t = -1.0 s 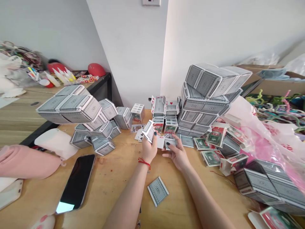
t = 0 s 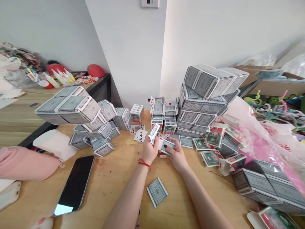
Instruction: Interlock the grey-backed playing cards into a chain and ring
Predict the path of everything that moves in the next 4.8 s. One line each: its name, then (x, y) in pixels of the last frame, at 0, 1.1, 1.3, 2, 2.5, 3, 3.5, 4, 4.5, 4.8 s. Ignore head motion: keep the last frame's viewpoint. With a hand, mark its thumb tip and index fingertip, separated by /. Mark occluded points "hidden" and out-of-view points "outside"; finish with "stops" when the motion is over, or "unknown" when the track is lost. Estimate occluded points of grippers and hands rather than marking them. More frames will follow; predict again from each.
chain of folded grey-backed cards: (154, 133) (153, 133) (147, 132) (136, 129) (136, 130) (137, 131) (134, 131) (138, 130) (140, 130) (140, 129)
folded grey-backed card: (168, 148) (166, 149) (163, 146) (154, 141) (154, 141) (155, 140) (151, 138) (153, 140) stops
left hand: (157, 137)/(158, 134) (159, 137)/(161, 133) (154, 135)/(154, 131) (144, 132)/(145, 128) (144, 132)/(146, 131) (149, 134)/(146, 129) (147, 135)/(143, 127) (149, 136)/(146, 128) (150, 136)/(148, 129) (149, 134)/(147, 128)
right hand: (167, 147)/(169, 140) (169, 144)/(169, 141) (175, 141)/(173, 139) (162, 151)/(158, 147) (160, 151)/(167, 138) (161, 151)/(172, 137) (173, 142)/(173, 141) (171, 142)/(174, 139) (171, 142)/(174, 139) (168, 144)/(170, 141)

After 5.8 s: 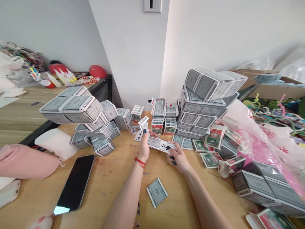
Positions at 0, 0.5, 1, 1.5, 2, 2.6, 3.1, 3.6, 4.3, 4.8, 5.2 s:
chain of folded grey-backed cards: (143, 125) (148, 127) (147, 129) (148, 130) (150, 130) (147, 129) (152, 130) (141, 129) (144, 130) (149, 132) (141, 131)
folded grey-backed card: (154, 142) (157, 144) (159, 146) (160, 146) (161, 146) (158, 144) (160, 146) (154, 141) (156, 143) (161, 146) (156, 142)
folded grey-backed card: (177, 140) (177, 140) (177, 140) (177, 140) (177, 140) (177, 142) (177, 143) (175, 144) (171, 146) (170, 148) (168, 142)
left hand: (147, 132)/(153, 133) (153, 133)/(155, 135) (154, 133)/(154, 139) (154, 133)/(156, 139) (155, 134)/(157, 139) (152, 134)/(153, 133) (156, 135)/(156, 132) (147, 132)/(147, 130) (150, 134)/(151, 132) (154, 136)/(156, 135) (149, 133)/(152, 135)
right hand: (169, 147)/(170, 144) (170, 146)/(170, 144) (168, 147)/(169, 145) (167, 146)/(168, 145) (167, 147)/(168, 144) (177, 144)/(181, 139) (175, 146)/(179, 140) (176, 142)/(177, 139) (173, 143)/(173, 140) (171, 143)/(169, 142) (180, 141)/(177, 137)

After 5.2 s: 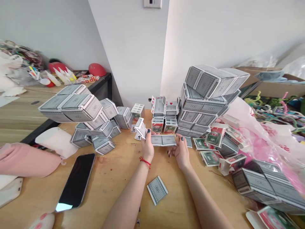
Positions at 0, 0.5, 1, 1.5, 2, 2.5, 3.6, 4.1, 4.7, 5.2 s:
chain of folded grey-backed cards: (141, 129) (128, 131) (127, 132) (126, 133) (126, 132) (121, 131) (127, 128) (135, 128) (135, 127) (138, 128)
folded grey-backed card: (156, 140) (144, 136) (142, 136) (141, 136) (142, 136) (138, 135) (140, 137) (146, 140) (146, 140) (148, 142)
folded grey-backed card: (169, 140) (155, 132) (154, 132) (152, 132) (153, 132) (149, 132) (152, 138) (157, 142) (158, 143) (159, 145)
four of clubs card: hidden hidden hidden hidden (151, 142) (162, 138) (167, 141) (170, 145) (171, 147) (172, 148)
left hand: (149, 132)/(153, 134) (137, 131)/(139, 132) (135, 132)/(136, 132) (133, 133)/(135, 133) (134, 132)/(135, 132) (130, 131)/(131, 131) (134, 130)/(135, 128) (141, 131)/(142, 130) (141, 131)/(143, 130) (143, 132)/(144, 130)
right hand: (181, 139)/(177, 135) (160, 152)/(159, 144) (160, 151)/(157, 144) (152, 153)/(149, 144) (153, 146)/(154, 137) (165, 145)/(171, 134) (171, 149)/(172, 139) (172, 146)/(171, 141) (173, 145)/(171, 142) (173, 145)/(171, 144)

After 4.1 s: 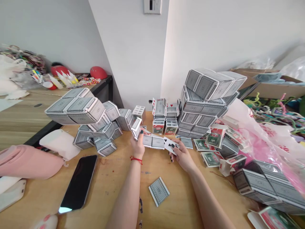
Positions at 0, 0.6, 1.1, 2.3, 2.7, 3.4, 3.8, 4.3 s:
chain of folded grey-backed cards: (137, 130) (136, 129) (140, 130) (142, 129) (145, 130) (148, 130) (149, 130) (151, 131)
folded grey-backed card: (148, 141) (148, 141) (149, 143) (151, 143) (153, 143) (156, 144) stops
folded grey-backed card: (158, 143) (159, 144) (160, 146) (163, 145) (164, 146) (166, 147) stops
left hand: (142, 132)/(143, 131) (143, 133)/(144, 132) (145, 133)/(146, 131) (147, 134)/(148, 133) (149, 134)/(151, 134) (152, 135)/(152, 134) (152, 135)/(153, 134) (154, 135)/(155, 135)

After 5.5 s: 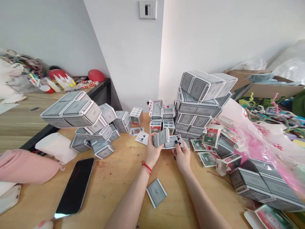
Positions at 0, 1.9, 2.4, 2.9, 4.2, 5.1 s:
chain of folded grey-backed cards: (161, 138) (164, 142) (160, 136) (146, 135) (146, 139) (146, 144)
folded grey-backed card: (170, 143) (168, 147) (168, 143) (158, 135) (156, 146) (150, 159)
folded grey-backed card: (156, 193) (156, 193) (156, 193) (156, 193) (174, 145) (166, 147)
left hand: (162, 145)/(157, 136) (164, 147)/(160, 138) (160, 141)/(157, 135) (145, 133)/(145, 131) (138, 130)/(144, 130) (143, 132)/(147, 130)
right hand: (176, 142)/(175, 138) (175, 144)/(174, 158) (181, 142)/(177, 150) (162, 198)/(151, 175) (177, 147)/(176, 146) (170, 147)/(168, 144)

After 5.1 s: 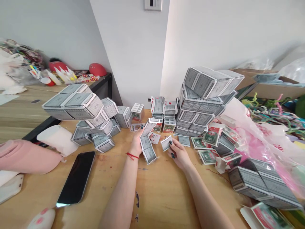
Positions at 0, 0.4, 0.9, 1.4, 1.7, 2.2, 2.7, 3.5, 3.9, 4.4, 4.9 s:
folded grey-backed card: (150, 155) (150, 154) (150, 152) (151, 152) (150, 152) (151, 152) (151, 152) (150, 152) (150, 152) (151, 148) (154, 148)
left hand: (144, 128)/(148, 126) (145, 128)/(149, 126) (142, 127)/(146, 125) (143, 127)/(147, 125) (143, 127)/(147, 126) (143, 128)/(147, 126) (144, 128)/(147, 126) (144, 128)/(148, 127) (144, 128)/(148, 127) (140, 130)/(141, 127) (148, 133)/(147, 128)
right hand: (170, 144)/(168, 141) (169, 144)/(167, 142) (166, 145)/(167, 144) (167, 145)/(169, 147) (168, 146)/(171, 146) (167, 146)/(166, 145) (163, 150)/(164, 147) (166, 145)/(166, 145) (167, 152)/(171, 139) (168, 148)/(173, 135) (170, 148)/(177, 135)

